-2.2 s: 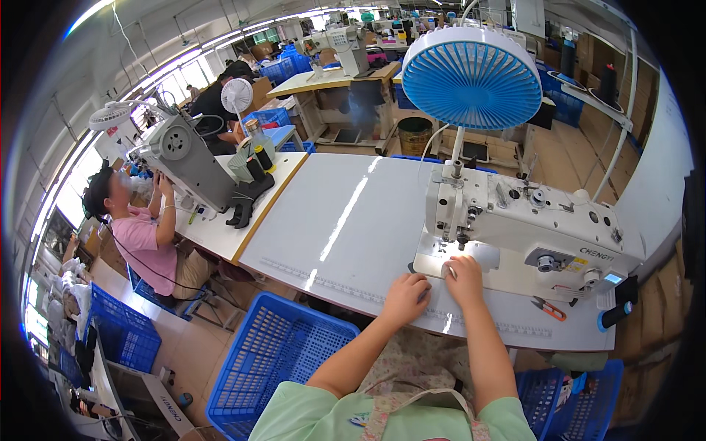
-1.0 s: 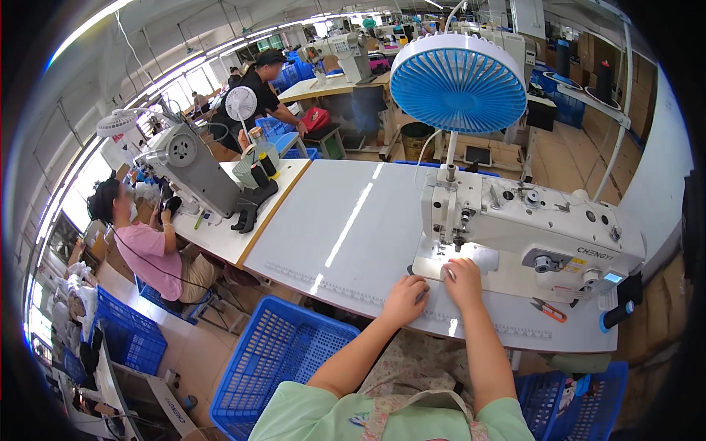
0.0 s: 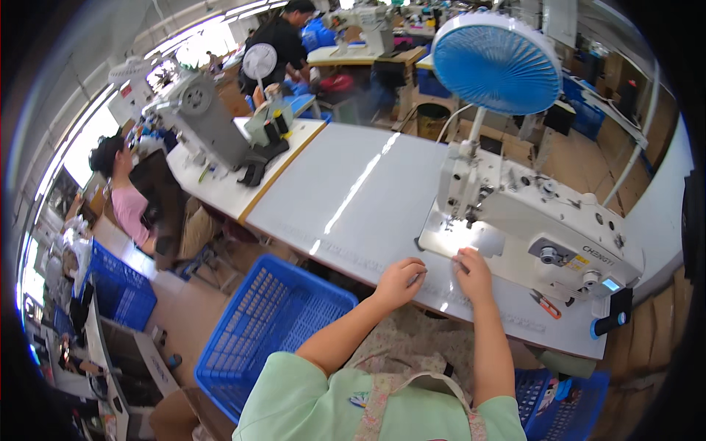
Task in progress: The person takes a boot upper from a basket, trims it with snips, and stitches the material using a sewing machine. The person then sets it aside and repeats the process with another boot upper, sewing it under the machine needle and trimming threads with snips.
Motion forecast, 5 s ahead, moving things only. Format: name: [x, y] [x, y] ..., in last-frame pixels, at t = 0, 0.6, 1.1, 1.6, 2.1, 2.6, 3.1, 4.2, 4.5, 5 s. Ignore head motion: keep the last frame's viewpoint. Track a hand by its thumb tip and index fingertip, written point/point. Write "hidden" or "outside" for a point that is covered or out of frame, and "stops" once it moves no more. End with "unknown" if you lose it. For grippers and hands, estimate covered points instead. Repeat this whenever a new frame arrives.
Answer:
brown and black boot upper: [163, 205] [163, 205] [300, 329] [299, 327] [297, 340] [307, 317] [268, 292] [431, 327] [438, 329] [444, 340]
left hand: [422, 276]/[422, 271] [313, 337]/[307, 329] [325, 358]/[302, 366] [320, 360]/[298, 365] [324, 371]/[310, 376] [306, 361]/[298, 343] [228, 333]/[228, 318] [391, 272]/[421, 278] [403, 277]/[418, 281] [342, 351]/[366, 301]
right hand: [456, 268]/[456, 259] [463, 265]/[461, 258] [468, 265]/[465, 259] [465, 267]/[463, 260] [463, 268]/[461, 259] [462, 270]/[460, 261] [397, 311]/[396, 298] [418, 368]/[417, 344] [416, 374]/[416, 353] [421, 364]/[426, 341]

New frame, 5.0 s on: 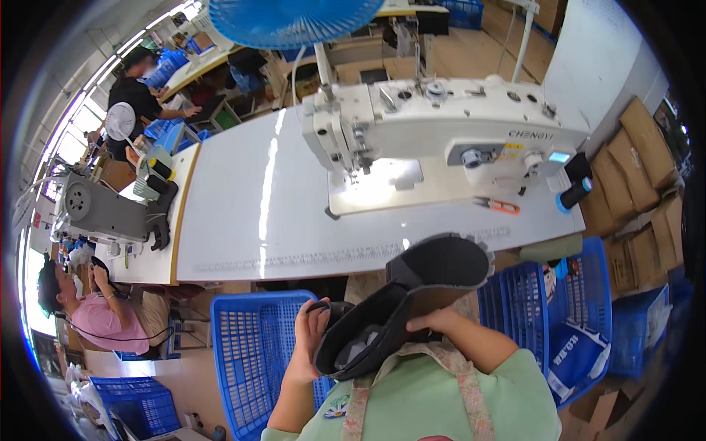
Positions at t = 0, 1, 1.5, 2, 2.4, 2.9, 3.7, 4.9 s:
brown and black boot upper: [399, 306] [395, 307] [370, 281] [345, 258] [371, 262] [374, 265] [345, 253] [339, 255]
left hand: [311, 366]/[310, 300] [320, 352]/[316, 294] [302, 307]/[294, 268] [302, 247]/[304, 239] [292, 295]/[289, 257] [296, 298]/[300, 262] [304, 232]/[307, 232] [305, 223]/[308, 230]
right hand: [400, 329]/[393, 301] [404, 306]/[391, 290] [385, 315]/[386, 292] [381, 254]/[355, 236] [384, 302]/[357, 286] [388, 312]/[358, 296] [381, 245]/[362, 223] [374, 226]/[361, 213]

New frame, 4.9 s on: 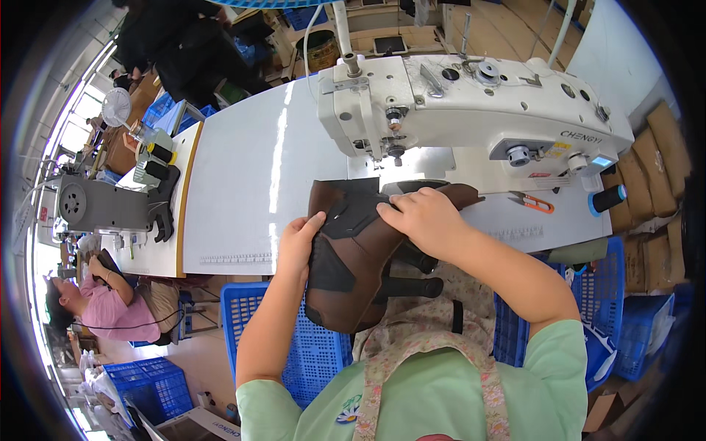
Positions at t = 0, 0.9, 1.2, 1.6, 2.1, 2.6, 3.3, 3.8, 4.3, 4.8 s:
brown and black boot upper: [360, 251] [363, 262] [365, 264] [364, 259] [362, 252] [362, 254] [367, 256] [365, 255] [357, 263] [405, 300]
left hand: [321, 214]/[324, 220] [390, 266]/[383, 205] [389, 265]/[373, 222] [390, 262]/[373, 222] [392, 251]/[372, 210] [398, 246]/[376, 216] [403, 246]/[383, 209] [399, 240]/[377, 210] [330, 239]/[315, 221] [334, 280]/[331, 264]
right hand: [401, 221]/[387, 207] [410, 230]/[401, 220] [411, 232]/[401, 221] [392, 193]/[398, 175] [394, 194]/[405, 181] [397, 192]/[405, 180] [398, 192]/[416, 182] [396, 193]/[407, 181] [388, 215]/[400, 207] [530, 205]/[530, 196]

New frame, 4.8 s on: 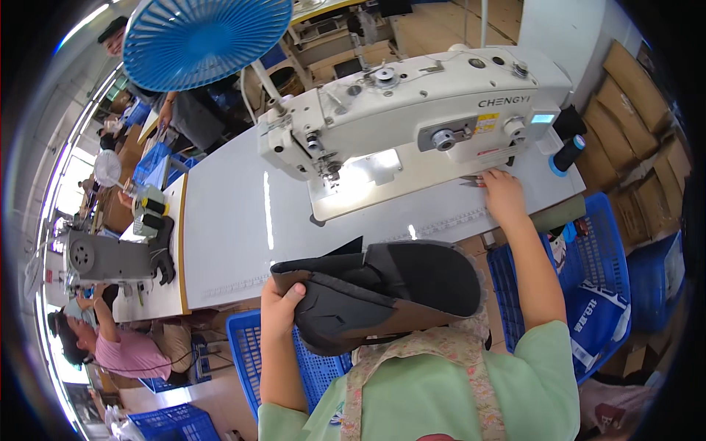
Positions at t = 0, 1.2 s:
brown and black boot upper: [373, 295] [376, 318]
orange thread snips: [477, 181] [396, 276]
left hand: [303, 286]/[303, 274] [324, 308]/[323, 292]
right hand: [488, 184]/[486, 176] [405, 287]/[395, 265]

